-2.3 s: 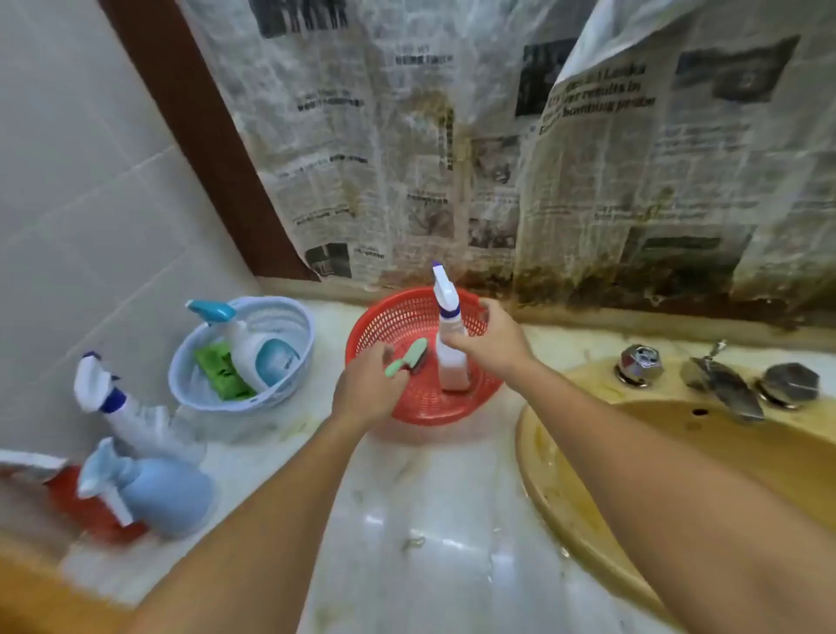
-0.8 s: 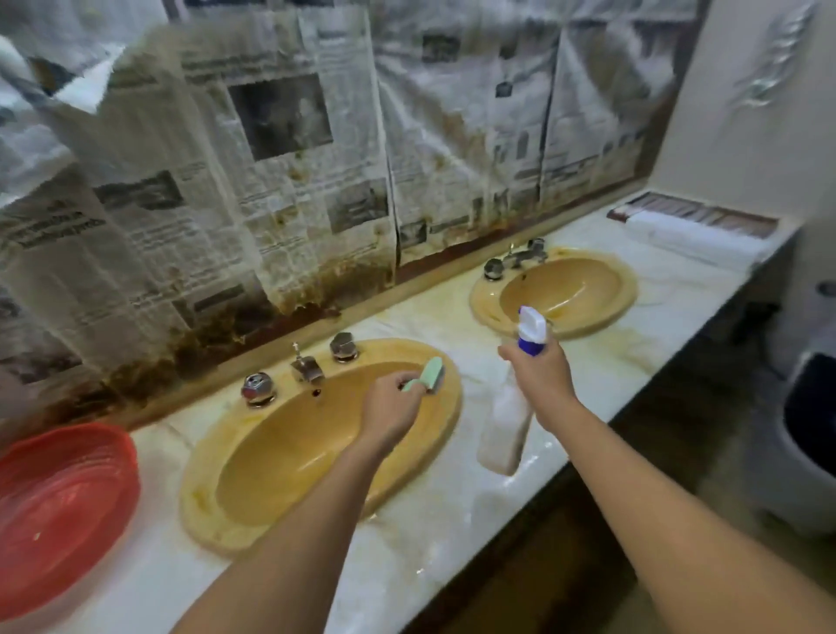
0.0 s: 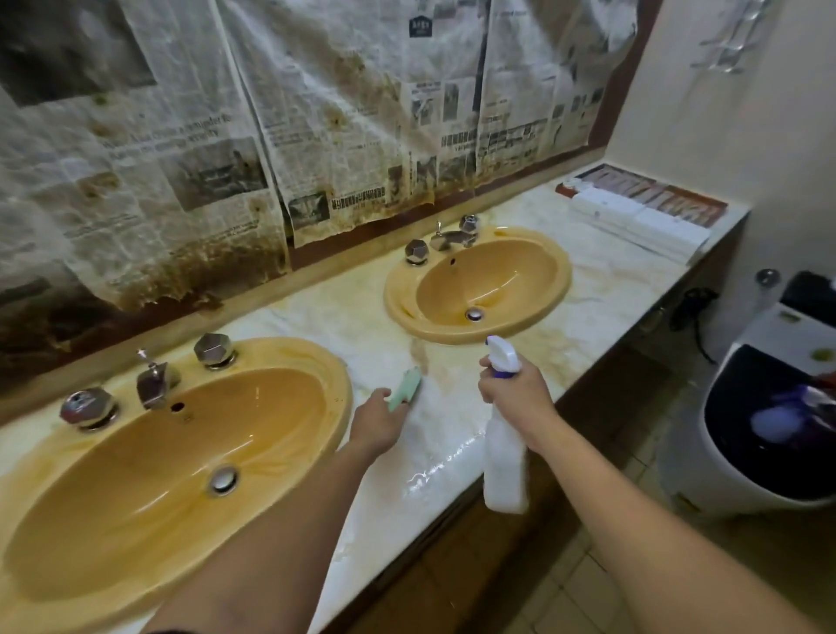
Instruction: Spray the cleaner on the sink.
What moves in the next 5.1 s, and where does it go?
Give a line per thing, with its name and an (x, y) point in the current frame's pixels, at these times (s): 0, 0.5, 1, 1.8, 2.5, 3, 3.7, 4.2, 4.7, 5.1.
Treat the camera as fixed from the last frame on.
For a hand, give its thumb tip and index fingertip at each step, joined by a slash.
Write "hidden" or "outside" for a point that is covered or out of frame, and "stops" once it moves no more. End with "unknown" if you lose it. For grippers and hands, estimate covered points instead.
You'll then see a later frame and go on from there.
white spray bottle with purple collar: (506, 442) (432, 463) (358, 545) (285, 624) outside outside (269, 600) (320, 566) (373, 551) (403, 562)
small light green scrub brush: (405, 390) (399, 414) stops
left hand: (405, 402)/(387, 392) (329, 445)/(314, 437) (344, 527)/(333, 526) (279, 626)/(268, 602) outside/(213, 633) outside (252, 597)/(262, 581) (313, 570)/(307, 545) (364, 552)/(353, 531) (393, 559)/(389, 553)
right hand: (487, 392)/(479, 364) (398, 418)/(376, 391) (308, 496)/(307, 489) (228, 594)/(226, 578) outside/(143, 627) outside (214, 540)/(205, 538) (273, 512)/(265, 510) (343, 481)/(342, 479) (366, 500)/(361, 495)

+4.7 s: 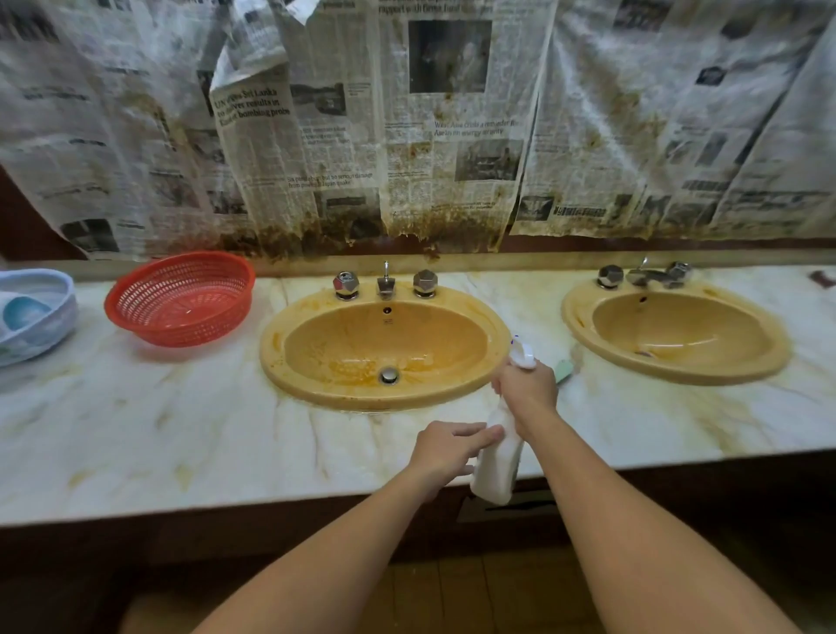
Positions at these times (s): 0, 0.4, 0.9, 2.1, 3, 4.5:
white spray bottle with purple collar: (503, 438) (520, 460) (527, 493) (409, 477) (373, 459) (413, 404)
left hand: (503, 426)/(488, 425) (517, 447)/(508, 454) (369, 455)/(347, 438) (335, 481)/(316, 435) (333, 483)/(315, 435) (337, 404)/(275, 381)
right hand: (502, 382)/(503, 378) (512, 403)/(509, 399) (512, 439)/(510, 429) (376, 436)/(375, 434) (341, 417)/(343, 415) (386, 371)/(375, 364)

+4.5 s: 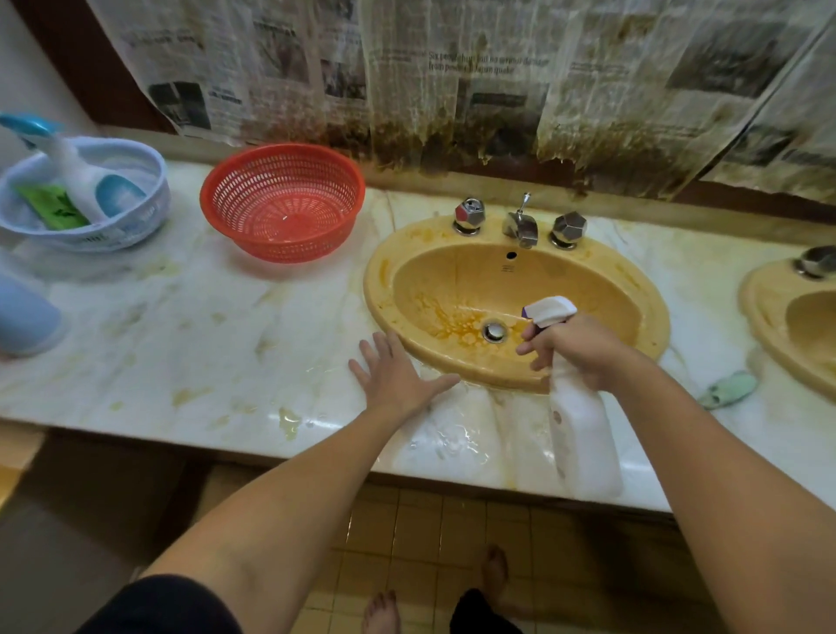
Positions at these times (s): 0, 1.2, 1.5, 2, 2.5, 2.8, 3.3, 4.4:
white spray bottle with purple collar: (576, 412) (594, 368) (603, 384) (604, 428) (652, 401) (616, 383) (629, 367) (563, 369)
left hand: (461, 375)/(385, 328) (441, 372)/(364, 305) (438, 371)/(374, 299) (435, 373)/(370, 307) stops
right hand: (542, 358)/(528, 345) (569, 315)/(559, 309) (598, 320)/(591, 320) (595, 361)/(585, 350) (611, 345)/(596, 348) (577, 342)/(567, 331) (594, 317)/(576, 314) (544, 327)/(540, 316)

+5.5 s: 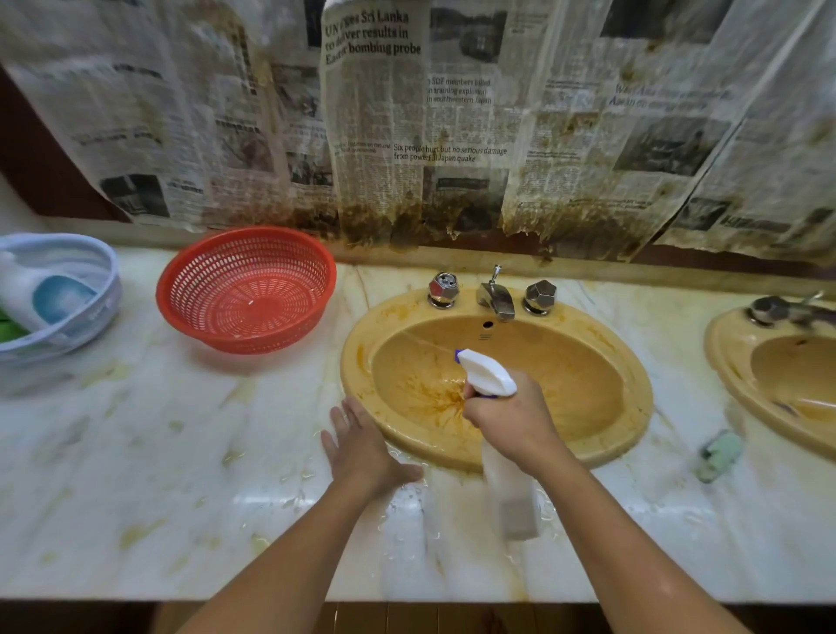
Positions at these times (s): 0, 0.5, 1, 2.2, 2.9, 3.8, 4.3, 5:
white spray bottle with purple collar: (504, 464) (536, 467) (548, 465) (647, 540) outside outside (552, 633) (623, 588)
left hand: (426, 467)/(342, 397) (428, 467)/(342, 397) (427, 468)/(344, 396) (424, 469)/(345, 396) (537, 548)/(520, 472) outside outside outside/(619, 598)
right hand: (475, 410)/(471, 408) (522, 408)/(524, 406) (536, 415)/(534, 409) (666, 474)/(664, 476) (657, 581)/(664, 580) (570, 618)/(566, 624) (558, 628)/(563, 632) (668, 556)/(660, 545)

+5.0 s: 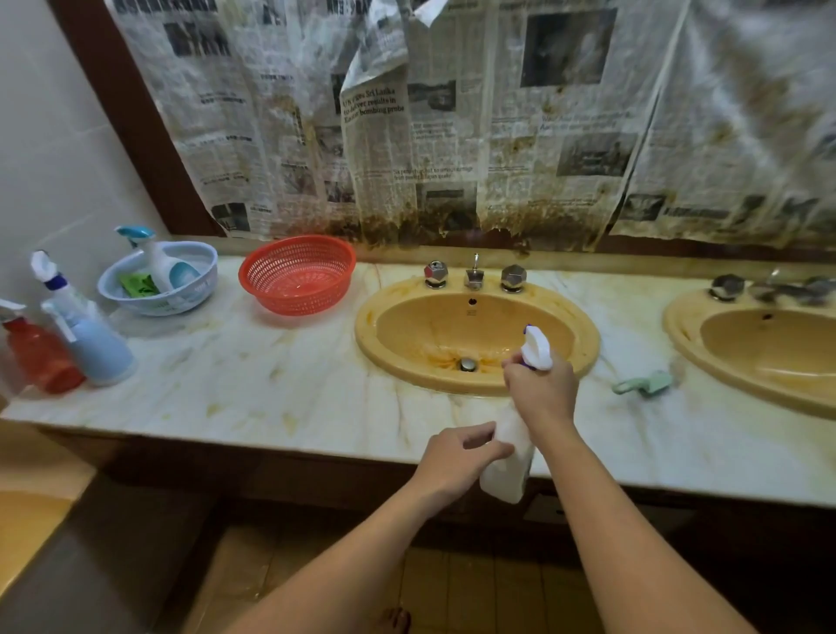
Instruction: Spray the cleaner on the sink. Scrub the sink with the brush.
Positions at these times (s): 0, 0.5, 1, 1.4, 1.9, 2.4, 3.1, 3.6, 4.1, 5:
white spray bottle with purple collar: (516, 429) (520, 414) (580, 364) (644, 328) (643, 337) (643, 347) stops
small light green scrub brush: (645, 383) (645, 383) (645, 383) (645, 383) (643, 380) (622, 368) (495, 338) (460, 377) (459, 370) (443, 359)
left hand: (515, 442)/(503, 422) (532, 451)/(519, 421) (571, 384)/(562, 360) (628, 365)/(603, 357) (632, 387)/(622, 386) (604, 375)/(608, 375) (402, 346)/(390, 342) (362, 354)/(351, 345) stops
right hand: (516, 374)/(511, 368) (520, 362)/(516, 345) (564, 325)/(590, 313) (639, 289)/(664, 275) (643, 310)/(660, 301) (639, 359)/(625, 372) (510, 337)/(508, 348) (467, 364)/(484, 368) (460, 350)/(479, 358) (452, 350)/(459, 357)

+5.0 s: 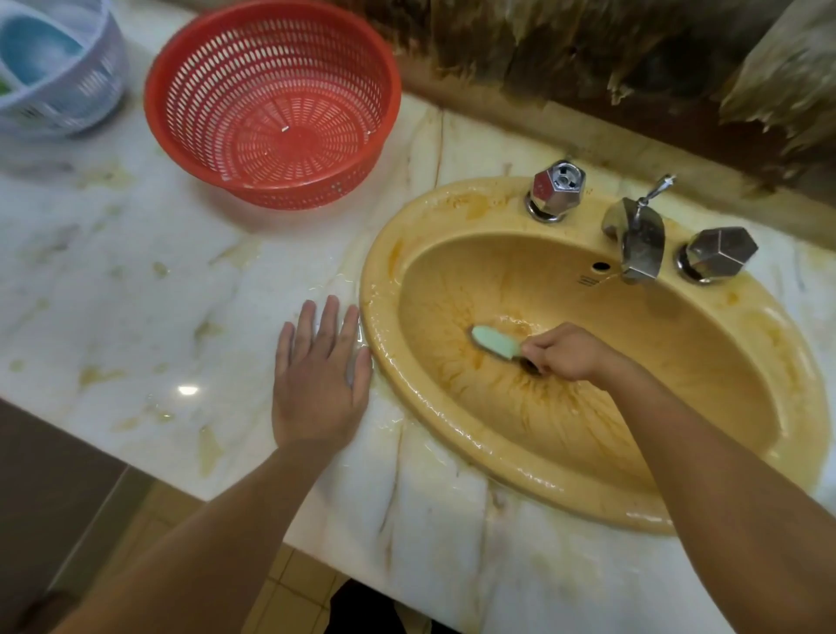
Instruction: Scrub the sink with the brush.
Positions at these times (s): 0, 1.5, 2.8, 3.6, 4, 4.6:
small light green scrub brush: (502, 345) (573, 333) (615, 372) (590, 411) (573, 406) (558, 394)
right hand: (523, 346)/(531, 368) (592, 337)/(596, 343) (626, 379)/(646, 388) (611, 399)/(642, 418) (594, 402)/(624, 425) (578, 399)/(595, 423)

